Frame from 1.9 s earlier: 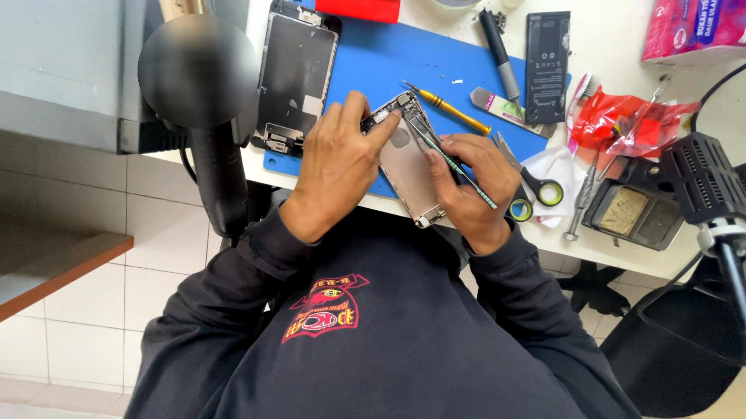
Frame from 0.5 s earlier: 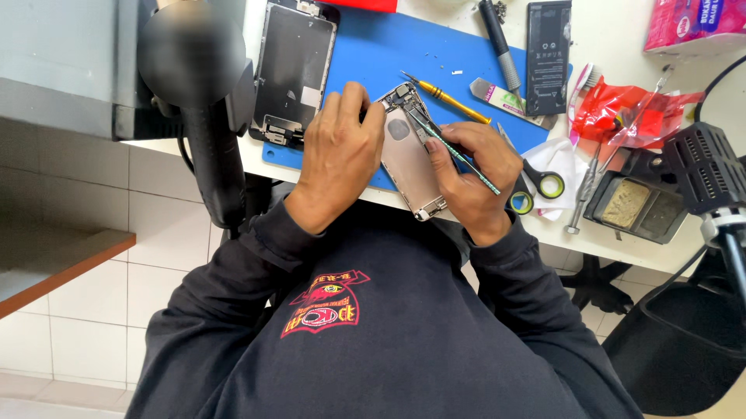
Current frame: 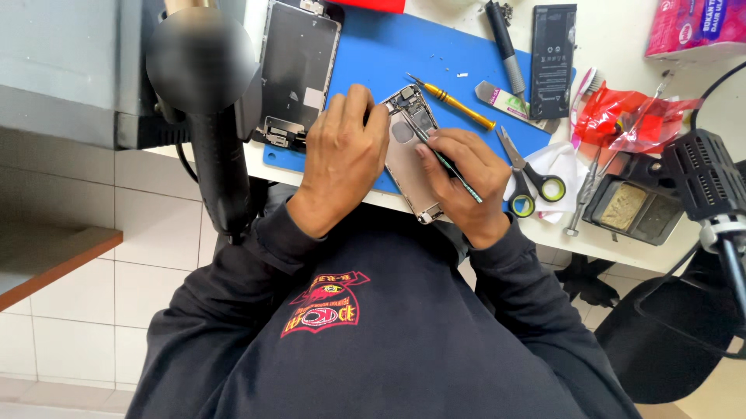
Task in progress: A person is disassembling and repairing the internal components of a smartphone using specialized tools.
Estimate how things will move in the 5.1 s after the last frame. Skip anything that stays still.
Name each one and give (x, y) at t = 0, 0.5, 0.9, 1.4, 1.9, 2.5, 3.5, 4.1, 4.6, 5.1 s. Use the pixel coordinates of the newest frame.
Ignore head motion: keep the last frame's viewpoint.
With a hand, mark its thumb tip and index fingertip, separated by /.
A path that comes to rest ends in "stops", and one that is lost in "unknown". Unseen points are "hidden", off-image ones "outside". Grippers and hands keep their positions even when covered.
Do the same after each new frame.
green-handled tweezers: (445, 159) (443, 160) (442, 160) (441, 160) (441, 160) (484, 148) (507, 107) (501, 71) stops
left hand: (380, 113)/(374, 126) (380, 109)/(374, 126) (382, 109)/(375, 122) (384, 113)/(377, 123) (385, 114)/(379, 125) (399, 123)/(387, 125) (390, 110)/(387, 96) (385, 107)/(388, 94) (401, 82)/(408, 75) (401, 72)/(412, 79)
right hand: (420, 144)/(427, 143) (422, 145)/(429, 143) (421, 143)/(428, 143) (420, 146)/(426, 144) (419, 147)/(428, 144) (460, 137)/(476, 131) (503, 125)/(518, 106) (466, 103)/(469, 103) (463, 103)/(460, 100) (455, 110)/(445, 110)

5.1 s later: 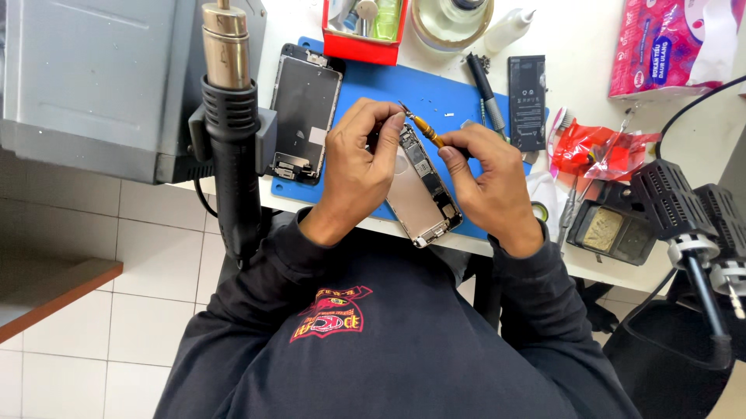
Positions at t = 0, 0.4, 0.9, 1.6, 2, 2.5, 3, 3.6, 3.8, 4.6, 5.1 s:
gold precision knife: (434, 137) (436, 139) (437, 140) (440, 138) (443, 136) (442, 137) (440, 140) (439, 139) (439, 138) (438, 152) (452, 140)
tiny phone component: (403, 112) (406, 113) (407, 112) (410, 110) (407, 109) (405, 108) (402, 108) (403, 119) (406, 121) (404, 138) (415, 130)
left hand: (395, 112)/(405, 117) (395, 113)/(405, 122) (397, 112)/(409, 119) (397, 112)/(411, 118) (395, 109)/(409, 118) (392, 108)/(409, 116) (394, 111)/(413, 111) (399, 124)/(418, 112) (398, 119)/(416, 113) (398, 135)/(404, 131) (406, 124)/(419, 128)
right hand: (444, 143)/(435, 143) (443, 145)/(438, 144) (448, 144)/(432, 146) (448, 145)/(438, 137) (447, 142)/(444, 130) (445, 144)/(444, 132) (438, 151)/(443, 136) (444, 142)/(442, 130) (450, 139)/(444, 133) (437, 160)/(436, 151) (453, 147)/(455, 139)

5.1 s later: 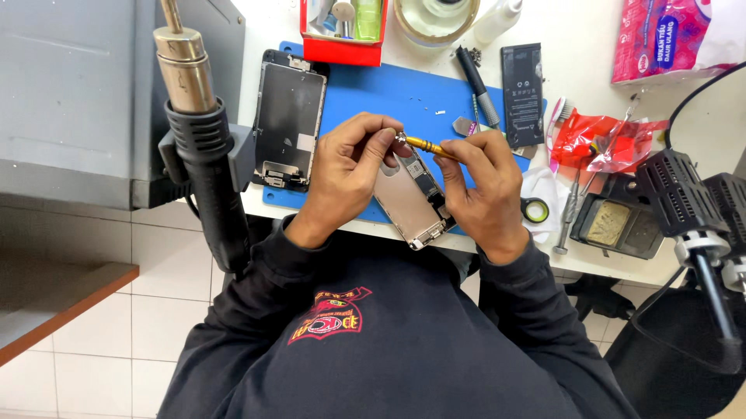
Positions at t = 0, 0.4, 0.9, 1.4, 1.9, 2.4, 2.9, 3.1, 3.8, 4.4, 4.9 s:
gold precision knife: (434, 148) (436, 145) (437, 143) (436, 147) (436, 149) (433, 151) (434, 154) (437, 155) (454, 165) (462, 169) (438, 141)
left hand: (389, 130)/(403, 134) (391, 127)/(404, 128) (392, 131)/(407, 128) (397, 136)/(404, 123) (389, 128)/(400, 114) (388, 124)/(399, 113) (388, 122)/(401, 122) (400, 127)/(404, 132) (406, 149)/(413, 149) (402, 136)/(410, 147) (373, 112)/(382, 118)
right hand: (442, 149)/(443, 142) (442, 144)/(445, 137) (448, 140)/(451, 135) (445, 145)/(448, 141) (439, 151)/(444, 142) (439, 152)/(442, 141) (439, 154)/(441, 143) (445, 150)/(443, 142) (454, 152)/(455, 149) (457, 157)/(458, 150) (438, 140)/(442, 137)

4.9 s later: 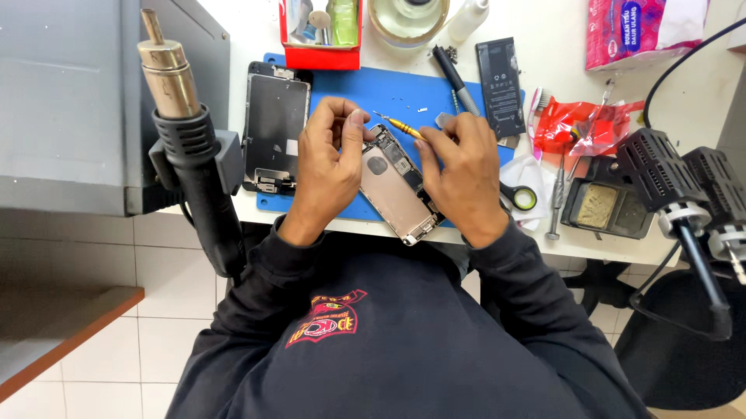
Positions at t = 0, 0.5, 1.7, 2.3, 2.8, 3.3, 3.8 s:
green-handled tweezers: (455, 101) (455, 101) (456, 118) hidden hidden (445, 107) (445, 107)
gold precision knife: (415, 134) (423, 111) (389, 125) stops
black and grey marker: (456, 81) (456, 81) (456, 81) (412, 124) (416, 128) (414, 148) (431, 128)
left hand: (353, 113)/(363, 118) (396, 121)/(401, 130) (379, 122)/(387, 131) (339, 109)/(354, 116) (323, 115)/(335, 122) (329, 116)/(344, 121) (324, 121)/(336, 126)
right hand: (420, 136)/(424, 134) (440, 128)/(441, 119) (434, 110)/(443, 89) (418, 138)/(418, 113) (439, 117)/(444, 77) (423, 161)/(408, 139) (430, 135)/(426, 120)

